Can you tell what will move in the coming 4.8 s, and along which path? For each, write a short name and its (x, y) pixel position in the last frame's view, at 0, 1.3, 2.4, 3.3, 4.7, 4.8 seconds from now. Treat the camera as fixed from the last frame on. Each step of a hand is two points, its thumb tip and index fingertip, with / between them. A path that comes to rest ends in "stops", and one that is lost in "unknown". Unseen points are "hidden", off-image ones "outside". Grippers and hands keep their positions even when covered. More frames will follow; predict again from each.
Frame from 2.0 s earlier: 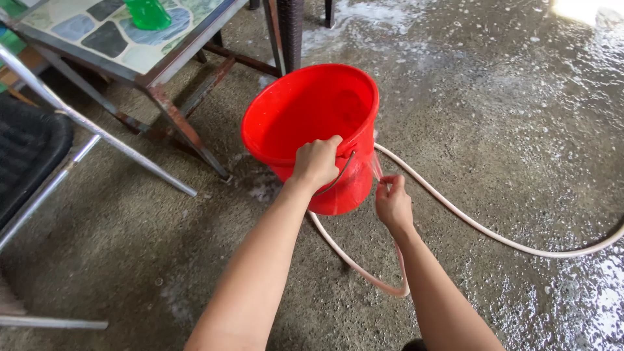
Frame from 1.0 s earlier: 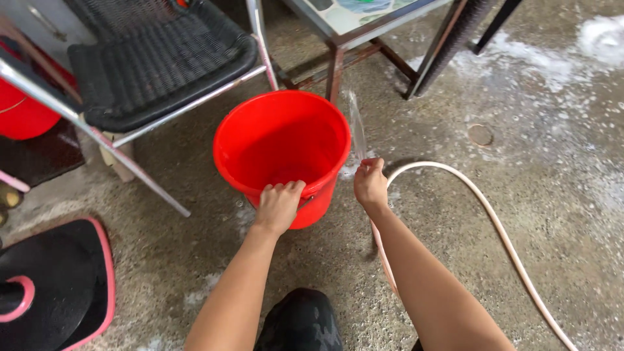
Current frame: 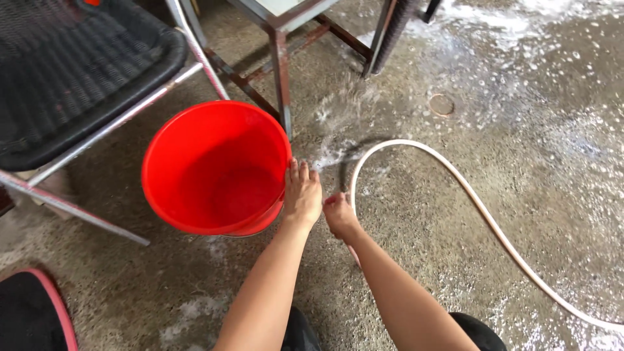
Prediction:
white garden hose: (355, 255) (405, 266) (407, 245) (405, 251) (395, 305) (390, 306)
left hand: (315, 186)/(311, 167) (345, 162)/(334, 157) (350, 133)/(344, 132) (362, 133)/(361, 129) (373, 187)/(377, 191) (374, 189)/(377, 194)
right hand: (326, 203)/(331, 200) (368, 150)/(369, 146) (371, 119)/(369, 115) (362, 121)/(363, 116) (402, 185)/(399, 182) (414, 187)/(415, 188)

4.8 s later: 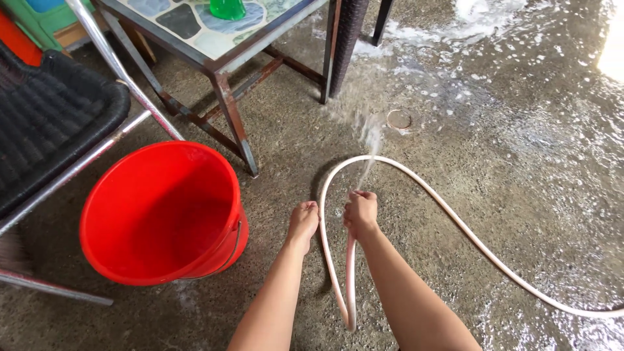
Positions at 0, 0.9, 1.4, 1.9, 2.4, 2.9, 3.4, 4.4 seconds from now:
white garden hose: (350, 322) (346, 303) (341, 286) (336, 285) (335, 293) (331, 289) (329, 295) (277, 315)
left hand: (314, 204)/(320, 208) (289, 184)/(296, 183) (293, 163)/(302, 162) (299, 164)/(309, 163) (305, 182)/(319, 186) (316, 183)/(312, 172) (293, 175)/(284, 163) (323, 204)/(325, 200)
right hand: (352, 194)/(354, 195) (308, 159)/(312, 159) (311, 136)/(315, 136) (313, 136)/(316, 136) (312, 158)/(314, 158) (309, 150)/(308, 148) (309, 168)/(307, 168) (383, 207)/(383, 214)

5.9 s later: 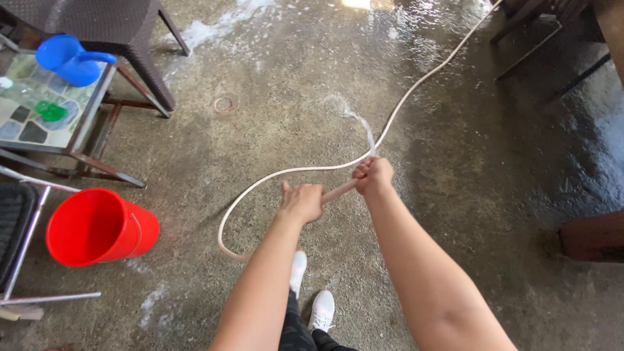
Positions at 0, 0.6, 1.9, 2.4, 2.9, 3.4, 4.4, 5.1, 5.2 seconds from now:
white garden hose: (230, 253) (340, 140) (486, 140) (511, 108) (532, 60) (535, 72) (497, 100) (484, 89) (480, 92)
left hand: (315, 207)/(325, 201) (255, 102)/(244, 91) outside/(472, 27) outside/(506, 2) outside outside (446, 15)/(438, 21) outside/(435, 2) outside/(429, 3)
right hand: (374, 159)/(371, 159) (451, 155)/(456, 159) (571, 104)/(575, 107) (602, 75)/(605, 77) (602, 32)/(609, 32) (606, 10)/(613, 7) (532, 40)/(539, 36) (521, 44)/(527, 43) (519, 50)/(525, 49)

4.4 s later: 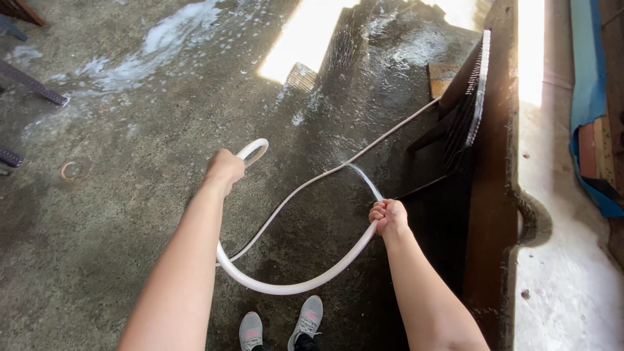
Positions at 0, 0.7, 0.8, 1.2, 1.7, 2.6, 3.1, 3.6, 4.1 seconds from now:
white garden hose: (288, 290) (254, 280) (245, 285) (208, 306) (191, 348) outside outside outside outside
left hand: (237, 165)/(236, 166) (173, 133)/(187, 160) (164, 134)/(177, 160) (150, 147)/(163, 172) (146, 187)/(152, 208) (119, 283)/(130, 304) (95, 331)/(109, 347) (138, 331)/(152, 322) outside/(185, 350)
right hand: (383, 200)/(384, 202) (362, 206)/(362, 210) (359, 213)/(358, 217) (326, 233)/(323, 237) (304, 253)/(300, 260) (340, 317)/(335, 329) outside outside outside

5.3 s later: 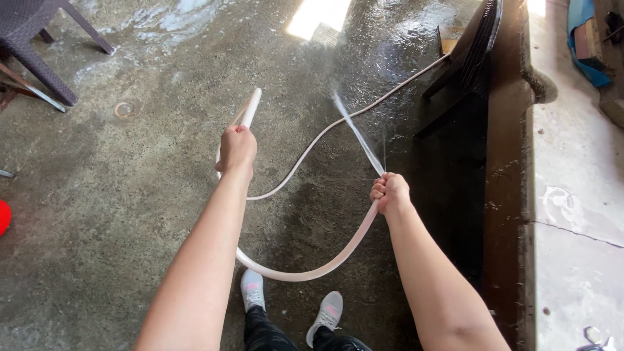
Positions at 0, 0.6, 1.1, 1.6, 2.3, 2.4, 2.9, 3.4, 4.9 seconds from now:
white garden hose: (302, 277) (237, 263) (235, 245) (249, 211) (180, 192) (160, 192) (97, 175) (70, 149) outside
left hand: (242, 128)/(244, 129) (206, 115)/(206, 115) (180, 103)/(184, 105) (155, 58)/(167, 63) (64, 45)/(77, 58) (41, 41)/(55, 54) outside outside outside
right hand: (387, 174)/(386, 179) (333, 170)/(330, 174) (351, 142)/(347, 145) (334, 124)/(334, 126) (262, 105)/(261, 107) (247, 106)/(245, 106) (183, 84)/(182, 86) (140, 65)/(139, 66) (92, 65)/(86, 65)

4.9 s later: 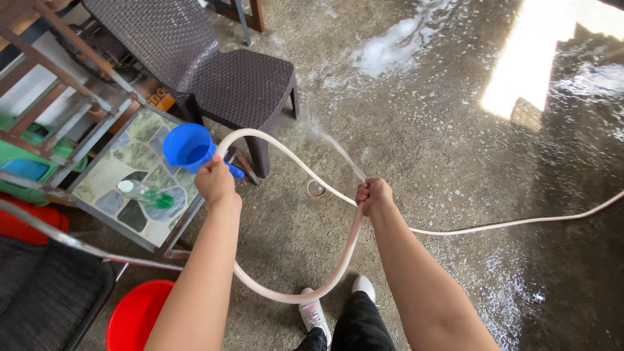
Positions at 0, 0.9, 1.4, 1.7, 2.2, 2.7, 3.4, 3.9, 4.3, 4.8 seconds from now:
white garden hose: (297, 298) (356, 221) (382, 177) (381, 146) (358, 120) (355, 107) (386, 82) (355, 84) (337, 88) (335, 98)
left hand: (214, 155)/(221, 158) (273, 121)/(271, 118) (302, 82)/(303, 81) (307, 60)/(307, 62) (293, 46)/(294, 47) (298, 30)/(299, 34) (321, 31)/(317, 35) (307, 31)/(312, 30) (296, 40)/(303, 39) (294, 37)/(296, 48)
right hand: (369, 180)/(368, 183) (379, 111)/(380, 114) (387, 78)/(390, 82) (378, 49)/(382, 51) (341, 25)/(345, 26) (334, 18)/(336, 19) outside outside outside (298, 1)/(301, 2)

